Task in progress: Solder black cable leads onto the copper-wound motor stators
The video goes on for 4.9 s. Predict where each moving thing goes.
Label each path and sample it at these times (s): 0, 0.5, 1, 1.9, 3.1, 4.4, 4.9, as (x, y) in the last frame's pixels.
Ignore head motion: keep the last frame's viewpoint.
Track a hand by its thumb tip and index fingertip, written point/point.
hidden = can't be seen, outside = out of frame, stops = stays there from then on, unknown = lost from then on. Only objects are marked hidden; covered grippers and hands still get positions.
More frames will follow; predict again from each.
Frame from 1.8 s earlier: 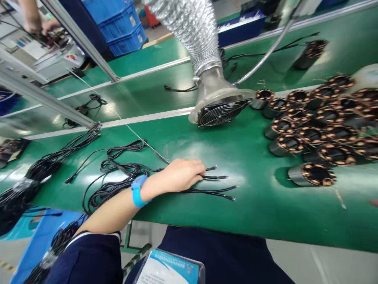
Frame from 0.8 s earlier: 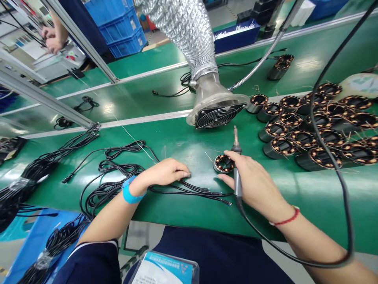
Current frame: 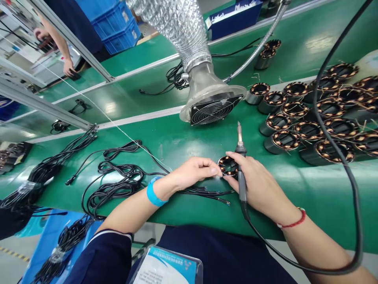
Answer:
soldering iron: (242, 172) (241, 173) (241, 174) (247, 173) (262, 179) (297, 181) (292, 182)
copper-wound motor stator: (227, 166) (227, 166) (228, 167) (232, 166) (236, 160) stops
black power cable: (121, 149) (121, 149) (121, 149) (121, 149) (129, 156) stops
thin solder wire: (130, 137) (139, 131) (143, 125) (134, 133) (131, 132) (139, 135) (146, 137)
left hand: (222, 171)/(217, 177) (216, 156)/(214, 162) (224, 170)/(215, 172) (210, 161)/(207, 162) (209, 171)/(202, 185) (221, 159)/(218, 161) (220, 159)/(218, 161)
right hand: (225, 173)/(226, 154) (227, 173)/(224, 154) (226, 174)/(224, 155) (232, 173)/(228, 154) (227, 172)/(241, 148) (268, 174)/(271, 154) unknown

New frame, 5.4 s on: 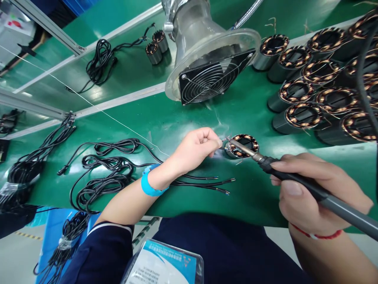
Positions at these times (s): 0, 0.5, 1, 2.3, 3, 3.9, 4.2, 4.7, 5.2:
soldering iron: (320, 182) (311, 184) (270, 157) (306, 223) (295, 220) (268, 176) (258, 164) (261, 164) (259, 152)
copper-wound motor stator: (242, 147) (242, 147) (241, 146) (241, 148) (241, 148) (238, 149) (238, 148) (238, 148) (234, 148)
black power cable: (117, 147) (117, 146) (115, 147) (113, 150) (116, 150) (114, 151) (112, 150) stops
thin solder wire: (124, 125) (125, 126) (119, 125) (124, 121) (127, 129) (124, 126) (122, 124) (124, 116) (121, 120)
left hand: (221, 143)/(216, 147) (221, 144)/(218, 146) (219, 143)/(218, 146) (216, 153)/(216, 158) (217, 152)/(217, 156) (218, 151)/(218, 154) (218, 151)/(219, 155) (219, 154)/(225, 158) (212, 148)/(216, 152)

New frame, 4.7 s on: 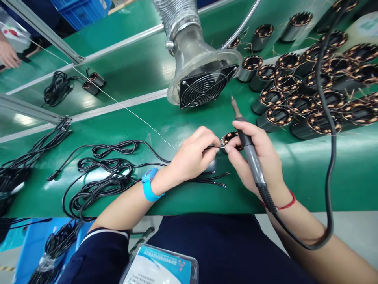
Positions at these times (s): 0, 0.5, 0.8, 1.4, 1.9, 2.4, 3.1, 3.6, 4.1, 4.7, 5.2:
soldering iron: (250, 151) (247, 143) (271, 164) (280, 195) (274, 196) (279, 200) (270, 193) (244, 149) (243, 145) (245, 144) (247, 144)
thin solder wire: (133, 114) (128, 117) (128, 122) (128, 120) (128, 120) (128, 121) (127, 121) (122, 125) (109, 123) stops
left hand: (215, 147)/(220, 150) (209, 143)/(213, 146) (210, 146)/(213, 148) (209, 145)/(213, 147) (209, 144)/(214, 147) (209, 144)/(213, 147) (209, 143)/(213, 147) (210, 143)/(210, 144) (214, 142)/(209, 143) (218, 144)/(213, 145) (223, 147)/(224, 154)
right hand: (228, 146)/(232, 122) (229, 140)/(226, 120) (245, 151)/(250, 127) (251, 178)/(250, 171) (246, 178)/(246, 174) (252, 181)/(249, 176) (242, 177)/(239, 170) (227, 145)/(223, 120) (224, 150)/(224, 123) (225, 147)/(228, 121) (227, 143)/(227, 125)

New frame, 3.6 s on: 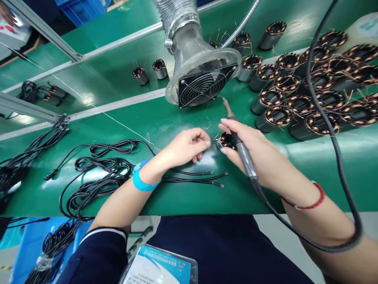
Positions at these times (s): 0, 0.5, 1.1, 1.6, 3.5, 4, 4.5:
soldering iron: (242, 150) (241, 146) (243, 144) (245, 145) hidden hidden (280, 129)
copper-wound motor stator: (226, 142) (227, 144) (227, 145) (231, 146) (161, 119) stops
black power cable: (113, 148) (114, 148) (115, 147) (114, 148) (82, 162) stops
thin solder wire: (121, 124) (107, 122) stops
copper-wound motor stator: (141, 76) (141, 76) (141, 76) (141, 76) (138, 74) (136, 75) (102, 51)
copper-wound motor stator: (160, 69) (160, 69) (160, 69) (160, 69) (160, 69) (121, 39) hidden
left hand: (209, 144)/(209, 144) (212, 142)/(208, 143) (217, 144)/(212, 145) (221, 147)/(223, 155) (143, 74)/(139, 52) (146, 79)/(144, 75) (103, 72)/(116, 69)

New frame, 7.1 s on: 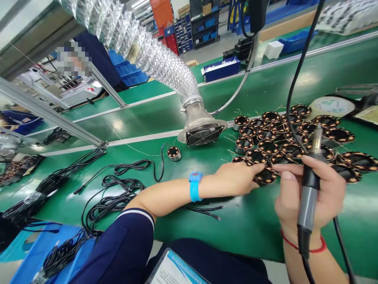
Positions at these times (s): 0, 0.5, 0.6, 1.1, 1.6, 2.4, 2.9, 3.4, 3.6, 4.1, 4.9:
soldering iron: (310, 189) (278, 182) (270, 180) (241, 179) (235, 195) (223, 181) (226, 180) (229, 178) (229, 179) (231, 181) (225, 191)
copper-wound motor stator: (239, 161) (239, 161) (239, 161) (235, 171) (205, 177) (213, 176) (216, 176) stops
black power cable: (131, 166) (131, 166) (118, 170) (132, 166) stops
black power cable: (109, 199) (109, 199) (109, 199) (109, 199) (109, 199) (109, 199) (109, 199) (109, 199) (109, 199) (122, 189) (120, 187)
thin solder wire: (130, 146) (130, 146) (130, 146) (99, 160) (124, 144) (124, 153) (133, 149) stops
copper-wound motor stator: (263, 177) (254, 180) (254, 180) hidden hidden hidden hidden hidden hidden hidden hidden
left hand: (255, 182)/(258, 169) (158, 150)/(161, 146) (162, 156)/(162, 152) (150, 171)/(153, 171) (187, 206)/(187, 210) (201, 170)/(201, 174) (205, 175)/(201, 178) (209, 180)/(206, 181) (208, 179)/(209, 184) (197, 201)/(198, 197) (196, 187)/(196, 185)
right hand: (277, 171)/(299, 156) (255, 170)/(265, 151) (250, 169)/(256, 150) (234, 175)/(233, 165) (215, 191)/(219, 171) (212, 184)/(210, 164) (213, 182)/(213, 163) (217, 179)/(218, 160) (217, 179)/(218, 160) (220, 182)/(217, 161) (205, 187)/(209, 168)

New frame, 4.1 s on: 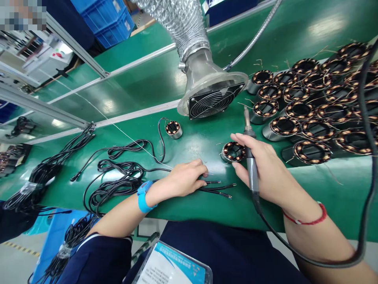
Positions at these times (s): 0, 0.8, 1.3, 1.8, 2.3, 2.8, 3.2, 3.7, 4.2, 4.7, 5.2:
soldering iron: (251, 158) (255, 176) (265, 171) (269, 172) (263, 174) (254, 174) (251, 172) (275, 170) (264, 174) (260, 174) (257, 174)
black power cable: (113, 178) (107, 180) (114, 179) (111, 180) (109, 178) (111, 178) (111, 178) (120, 174) (128, 168) stops
thin solder wire: (121, 130) (103, 130) (123, 123) (112, 129) (113, 127) (114, 134) (112, 137) (119, 137) (131, 137) (134, 139) (136, 139)
left hand: (205, 181)/(206, 177) (208, 171)/(206, 168) (209, 183)/(208, 181) (208, 175)/(207, 176) (206, 172)/(206, 176) (214, 170)/(213, 180) (223, 172)/(219, 181) (212, 146)/(210, 150) stops
right hand: (234, 160)/(233, 134) (221, 170)/(229, 145) (235, 164)/(246, 140) (237, 164)/(250, 140) (229, 170)/(242, 142) (224, 169)/(234, 145) (223, 170)/(229, 147) (248, 163)/(252, 144) (249, 170)/(247, 154) (247, 170)/(241, 157) (244, 170)/(236, 159)

